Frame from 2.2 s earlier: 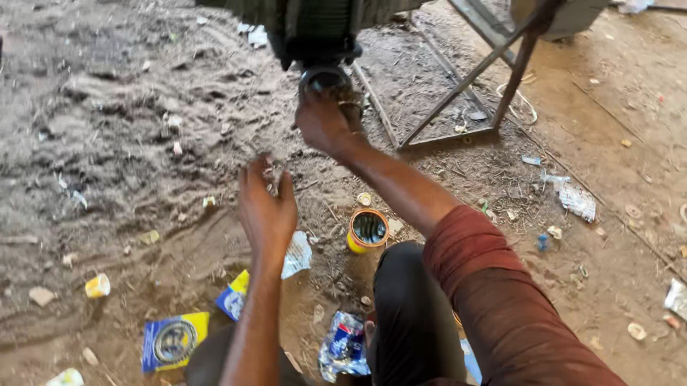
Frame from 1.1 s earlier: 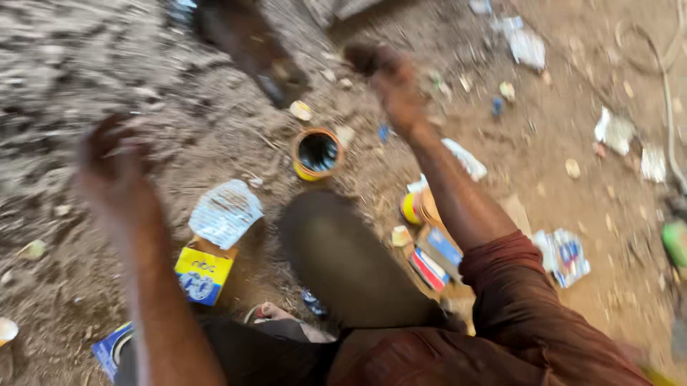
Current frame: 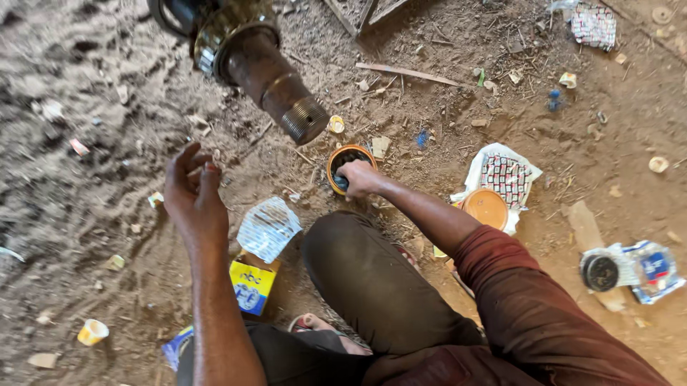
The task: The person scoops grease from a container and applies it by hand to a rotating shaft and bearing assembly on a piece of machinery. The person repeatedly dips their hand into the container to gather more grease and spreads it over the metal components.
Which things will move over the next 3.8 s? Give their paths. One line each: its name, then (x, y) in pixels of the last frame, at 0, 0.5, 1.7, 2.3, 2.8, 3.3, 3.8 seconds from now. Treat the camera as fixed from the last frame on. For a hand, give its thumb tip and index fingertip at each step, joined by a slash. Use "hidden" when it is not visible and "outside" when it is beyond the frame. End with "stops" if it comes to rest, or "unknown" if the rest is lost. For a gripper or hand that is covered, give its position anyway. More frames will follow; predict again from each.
tapered roller bearing: (231, 38) (231, 38) (262, 19) (254, 19) (240, 35) (251, 37) hidden
left hand: (209, 169)/(197, 147) (202, 156)/(188, 135) (152, 150)/(137, 138) (151, 147)/(134, 132) (170, 132)/(153, 115) (146, 158)/(121, 139) (141, 157)/(109, 137)
right hand: (346, 201)/(337, 176) (359, 109)/(349, 85) outside outside (231, 11)/outside (199, 35)/(214, 8) (212, 56)/(201, 25)

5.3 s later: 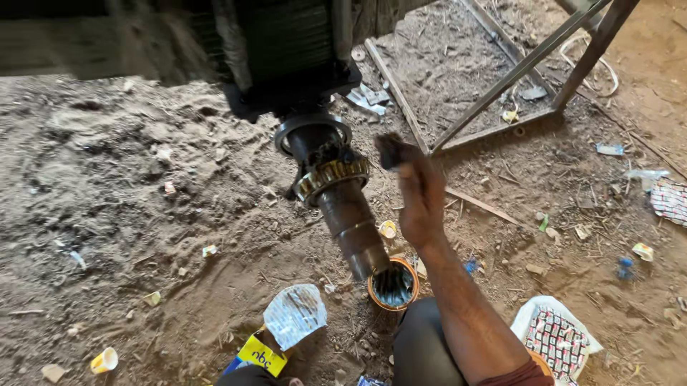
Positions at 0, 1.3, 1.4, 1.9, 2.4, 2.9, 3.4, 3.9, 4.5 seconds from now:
tapered roller bearing: (332, 178) (317, 187) (321, 185) (332, 169) (328, 175) (341, 159) (353, 145) (338, 163) (330, 178)
left hand: (185, 368)/(184, 362) (227, 233)/(216, 217) (222, 236)/(209, 221) (224, 232)/(212, 215) (204, 242)/(195, 223) (234, 222)/(224, 206) (193, 243)/(182, 224) (225, 224)/(219, 207) (231, 217)/(222, 201)
right hand: (403, 164)/(386, 147) (308, 215)/(304, 162) (319, 211)/(323, 169) (315, 171)/(319, 138) (297, 131)/(316, 124) (280, 188)/(290, 170) (296, 174)/(308, 169) (366, 109)/(366, 100) (316, 163)/(314, 152)

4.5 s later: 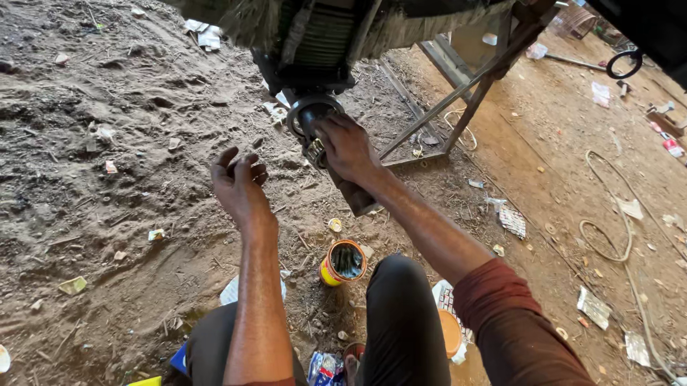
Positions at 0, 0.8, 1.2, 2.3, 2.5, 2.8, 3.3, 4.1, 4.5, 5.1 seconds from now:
tapered roller bearing: (323, 149) (337, 137) (337, 136) (327, 145) (327, 145) (327, 145) (327, 145) (327, 145) (326, 144) (358, 139)
left hand: (246, 163)/(237, 151) (226, 163)/(215, 151) (217, 165)/(209, 152) (261, 164)/(255, 153) (277, 177)/(268, 167) (261, 185)/(260, 175) (332, 199)/(324, 188) (362, 194)/(333, 170) (354, 196)/(326, 168) (366, 194)/(346, 168)
right hand: (319, 133)/(315, 126) (300, 153)/(313, 153) (312, 148)/(323, 145) (458, 135)/(452, 140) (466, 139)/(461, 146) (444, 124)/(434, 132) (368, 156)/(340, 163) (372, 146)/(339, 157) (345, 136)/(316, 154) (366, 129)/(351, 130)

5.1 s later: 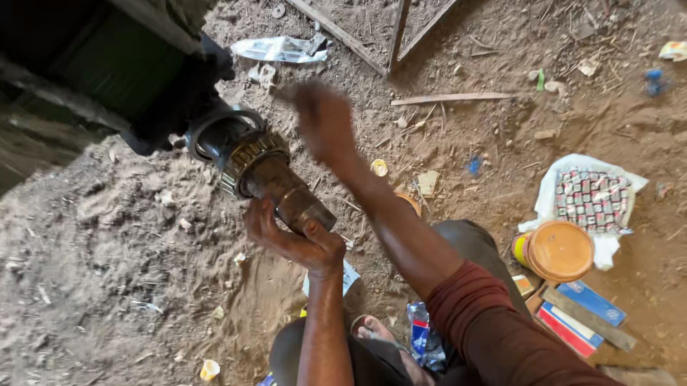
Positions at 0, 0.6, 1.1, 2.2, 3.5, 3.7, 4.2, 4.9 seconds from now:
left hand: (305, 224)/(269, 203) (301, 214)/(266, 195) (298, 212)/(265, 197) (296, 216)/(267, 197) (286, 223)/(268, 203) (282, 224)/(268, 206) (288, 217)/(272, 203) (287, 214)/(271, 197)
right hand: (292, 98)/(284, 103) (283, 96)/(279, 114) (245, 100)/(256, 123) (282, 104)/(270, 120) (276, 117)/(282, 144) (278, 111)/(284, 141) (266, 105)/(253, 116) (324, 95)/(295, 111)

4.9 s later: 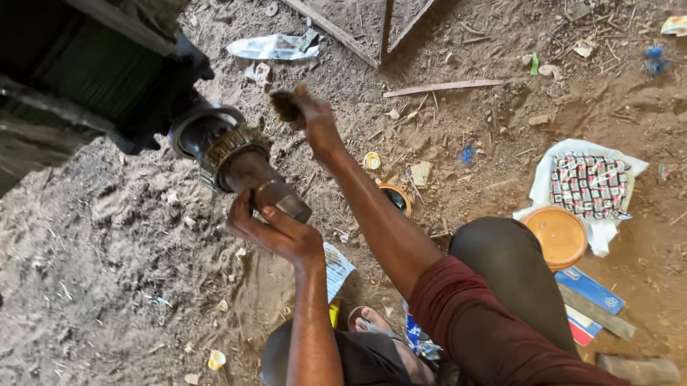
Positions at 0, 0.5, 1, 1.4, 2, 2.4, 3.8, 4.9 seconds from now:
left hand: (264, 206)/(250, 191) (260, 212)/(247, 195) (266, 211)/(250, 195) (264, 206)/(249, 190) (266, 207)/(252, 190) (265, 208)/(251, 191) (262, 218)/(233, 203) (254, 217)/(224, 204)
right hand: (301, 90)/(278, 108) (263, 110)/(264, 137) (255, 119)/(242, 107) (242, 104)/(238, 114) (230, 99)/(244, 128) (261, 103)/(266, 133) (295, 144)/(265, 141) (268, 129)/(253, 141)

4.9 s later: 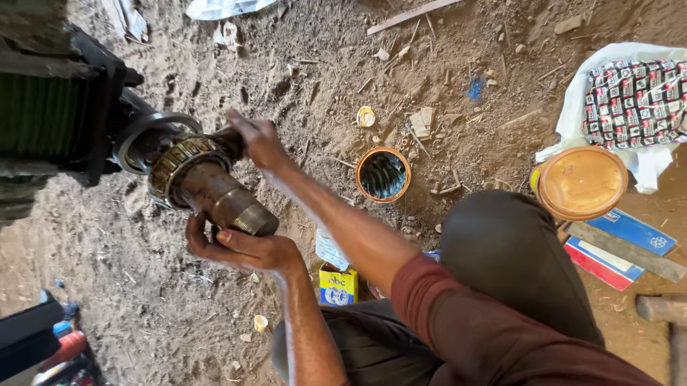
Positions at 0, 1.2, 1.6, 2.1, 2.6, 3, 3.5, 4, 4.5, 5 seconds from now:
tapered roller bearing: (188, 169) (187, 169) (188, 169) (189, 167) (189, 169) (187, 172) (190, 169) (188, 168) (186, 172) (176, 180)
left hand: (220, 232)/(193, 220) (221, 230)/(200, 215) (219, 236)/(200, 216) (219, 234)/(199, 213) (223, 235)/(204, 215) (224, 236)/(201, 217) (223, 234)/(201, 216) (220, 237)/(200, 214) (227, 231)/(202, 217) (231, 229)/(209, 210)
right hand: (232, 114)/(225, 128) (256, 113)/(240, 137) (218, 121)/(215, 147) (222, 101)/(226, 126) (212, 128)/(221, 132) (247, 96)/(218, 95) (234, 107)/(227, 137) (219, 113)/(234, 142) (250, 109)/(243, 125) (183, 139)/(173, 143)

